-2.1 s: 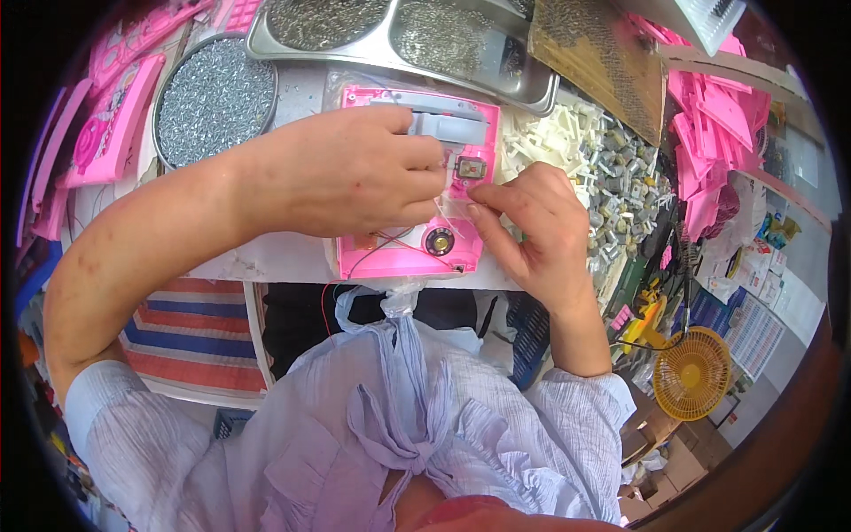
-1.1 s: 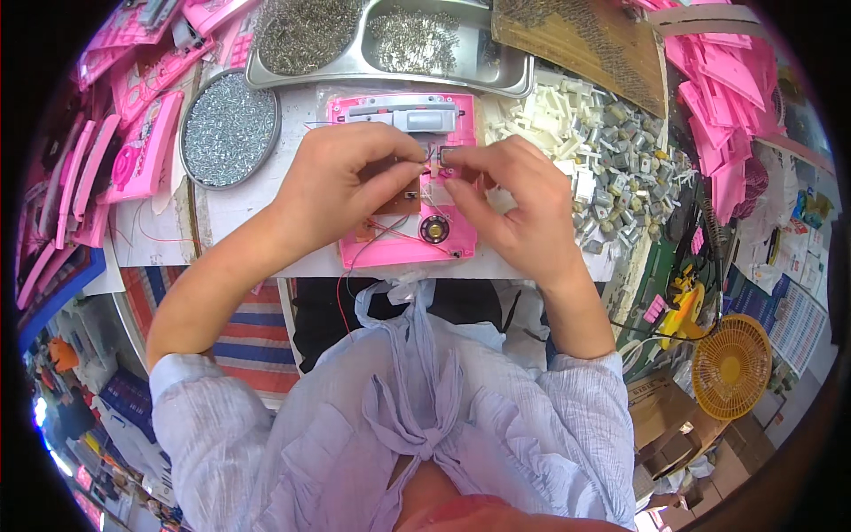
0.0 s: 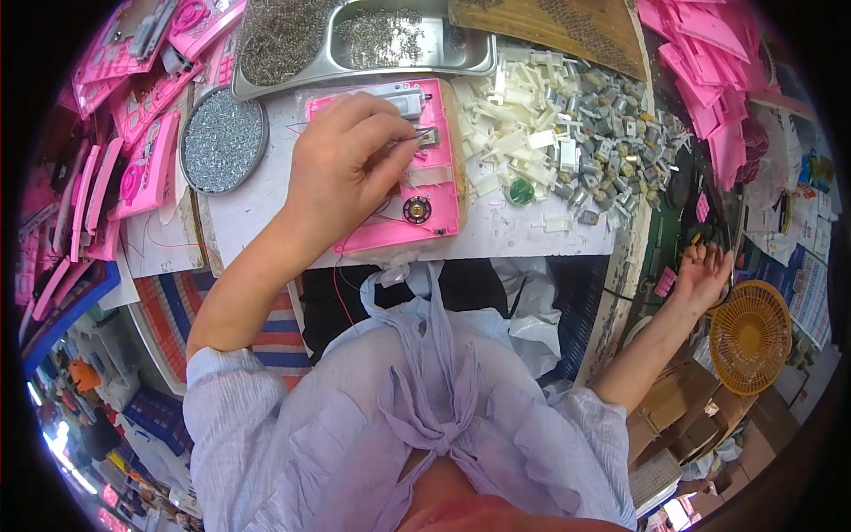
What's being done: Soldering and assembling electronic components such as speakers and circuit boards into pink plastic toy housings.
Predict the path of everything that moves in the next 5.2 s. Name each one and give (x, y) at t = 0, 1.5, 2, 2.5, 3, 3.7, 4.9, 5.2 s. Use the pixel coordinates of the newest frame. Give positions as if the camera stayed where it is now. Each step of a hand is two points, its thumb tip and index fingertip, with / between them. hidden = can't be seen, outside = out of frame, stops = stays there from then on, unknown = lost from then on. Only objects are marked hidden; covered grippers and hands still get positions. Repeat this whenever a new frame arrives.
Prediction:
black soldering iron: (719, 229) (524, 197) (527, 208) (519, 205) (529, 206) (520, 216) (537, 214) (540, 199)
left hand: (406, 145)/(404, 135) (413, 142)/(412, 131) (413, 141)/(412, 129) (413, 142)/(414, 130) (410, 141)/(411, 129) (413, 158)/(419, 144) (396, 158)/(397, 120) (316, 167)/(317, 141)
right hand: (729, 255)/(719, 246) (510, 201)/(521, 175) (513, 212)/(525, 191) (505, 210)/(515, 191) (515, 211)/(529, 192) (506, 220)/(518, 200) (528, 222)/(541, 198) (529, 208)/(546, 181)

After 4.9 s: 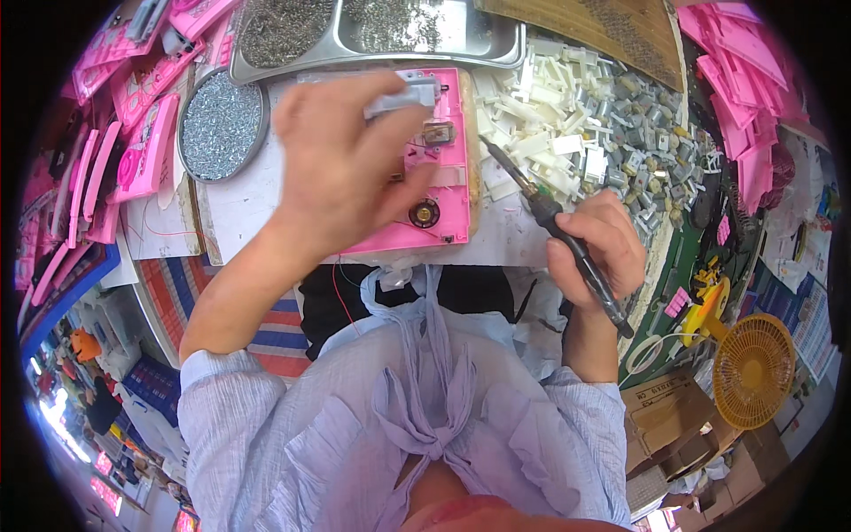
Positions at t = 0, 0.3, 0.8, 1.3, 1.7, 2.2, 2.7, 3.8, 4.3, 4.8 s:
black soldering iron: (558, 229) (562, 214) (466, 99) (456, 88) (483, 129) (503, 197) (493, 198) (500, 197) (496, 189) (496, 185)
left hand: (408, 153)/(412, 112) (322, 157)/(324, 128) (390, 130)/(392, 122) (385, 131)/(385, 128) (391, 135)/(381, 127) (385, 126)/(371, 125) (388, 129)/(373, 126) stops
right hand: (547, 237)/(565, 214) (551, 224)/(573, 196) (411, 131)/(436, 47) (401, 127)/(428, 45) (430, 162)/(456, 112) (482, 199)/(503, 174) (467, 201)/(488, 173) (479, 194)/(489, 174) (474, 179)/(475, 162) (477, 183)/(484, 161)

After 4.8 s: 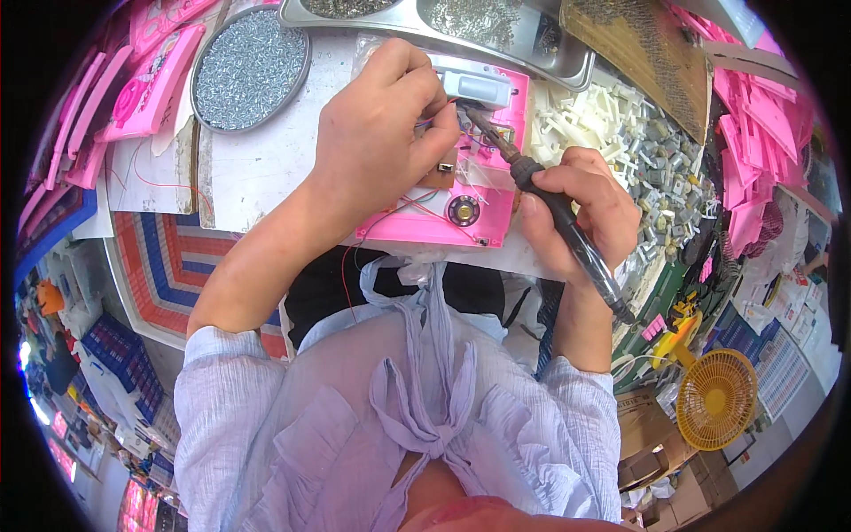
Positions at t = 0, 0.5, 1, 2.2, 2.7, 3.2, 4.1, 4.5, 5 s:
black soldering iron: (548, 199) (587, 227) (610, 231) (569, 260) (566, 259) (582, 265) (570, 264) (565, 259) (677, 305)
left hand: (449, 113)/(433, 111) (447, 113)/(432, 109) (467, 187)/(485, 172) (460, 193)/(458, 180) (461, 192)/(459, 180) (457, 192)/(460, 180) (455, 195)/(463, 182) (460, 194)/(464, 182) (441, 186)/(453, 176)
right hand: (526, 192)/(547, 175) (565, 223)/(595, 210) (592, 227)/(621, 215) (552, 261)/(565, 243) (546, 259)/(556, 239) (568, 271)/(582, 248) (550, 268)/(565, 250) (549, 262)/(561, 242) (678, 297)/(680, 281)

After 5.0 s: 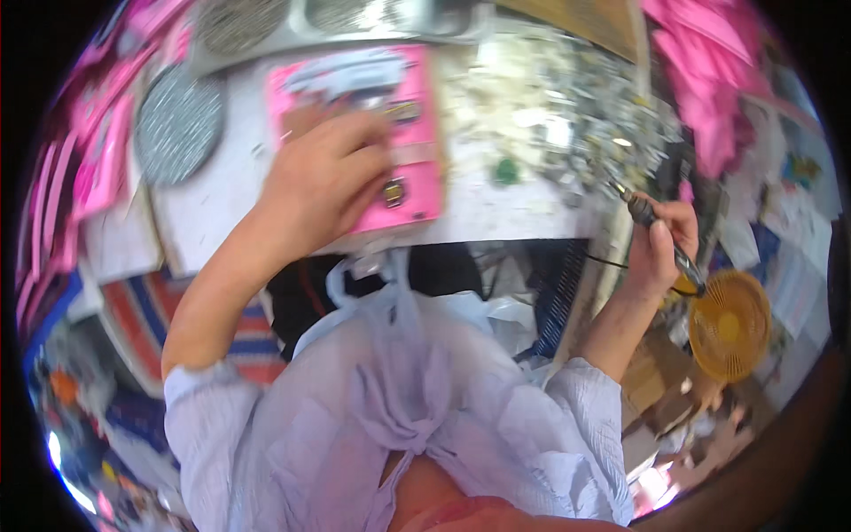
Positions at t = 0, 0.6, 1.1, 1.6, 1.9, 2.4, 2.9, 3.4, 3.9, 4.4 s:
pink plastic back cover: hidden hidden hidden hidden hidden hidden (713, 24) (750, 98) (683, 54) (372, 127)
left hand: (373, 177)/(378, 164) (370, 175)/(378, 158) (359, 194)/(376, 166) (390, 145)/(396, 105) (390, 139)/(390, 109) (383, 107)/(385, 84) (367, 120)/(379, 99) (406, 90)/(413, 77) (418, 126)/(419, 92) (311, 145)/(320, 101)
right hand: (656, 223)/(655, 207) (718, 215)/(710, 210) (485, 127)/(490, 119) (418, 113)/(443, 110) (424, 112)/(446, 107) (447, 139)/(451, 125) (716, 29)/(721, 37) (773, 160)/(781, 150) (623, 140)/(674, 95) (474, 154)/(492, 76)

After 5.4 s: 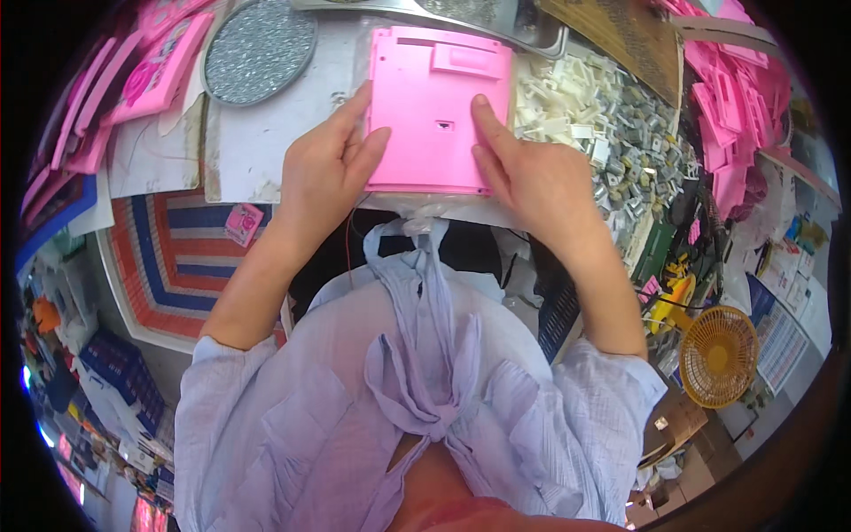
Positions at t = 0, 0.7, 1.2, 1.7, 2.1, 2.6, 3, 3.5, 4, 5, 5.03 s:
left hand: (381, 139)/(370, 91) (262, 71)/(255, 69) (293, 50)/(279, 52) (388, 54)/(363, 54) (376, 55)/(344, 54) (253, 57)/(243, 63) (332, 88)/(320, 82) (486, 107)/(480, 100) (484, 119)/(478, 102) (246, 43)/(234, 50) (248, 44)/(239, 50)
right hand: (477, 151)/(473, 99) (269, 39)/(282, 32) (256, 4)/outside (501, 30)/(505, 26) (497, 47)/(506, 44) (286, 25)/(292, 21) (248, 25)/(252, 22) (521, 67)/(525, 53) (490, 165)/(488, 156) unknown

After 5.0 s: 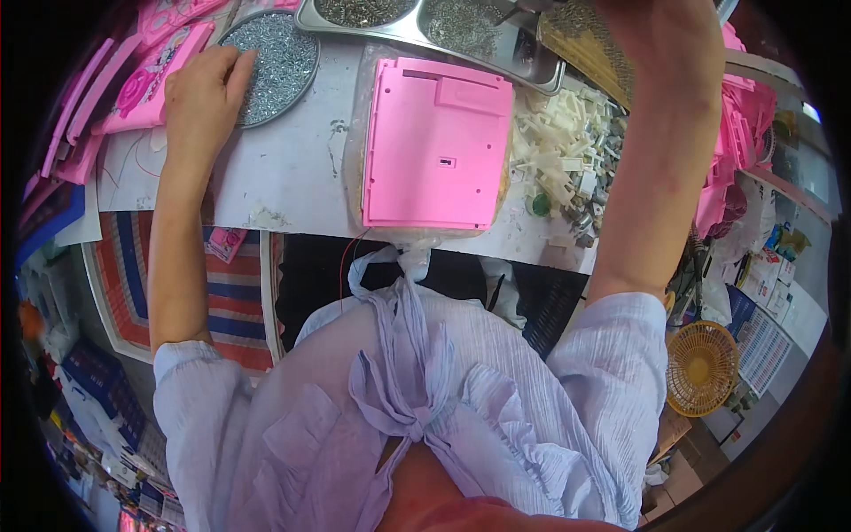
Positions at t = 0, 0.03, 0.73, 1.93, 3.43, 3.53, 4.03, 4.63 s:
grey electric screwdriver: (587, 3) (585, 4) (723, 347) (685, 357) (645, 294) (660, 308) (664, 354) (663, 353)
left hand: (247, 56)/(234, 62) (251, 58)/(240, 63) (449, 225)/(456, 212) (447, 242)/(439, 240) (445, 191)/(444, 177) (454, 196)/(450, 181) (486, 239)/(475, 235) (471, 250)/(472, 244)

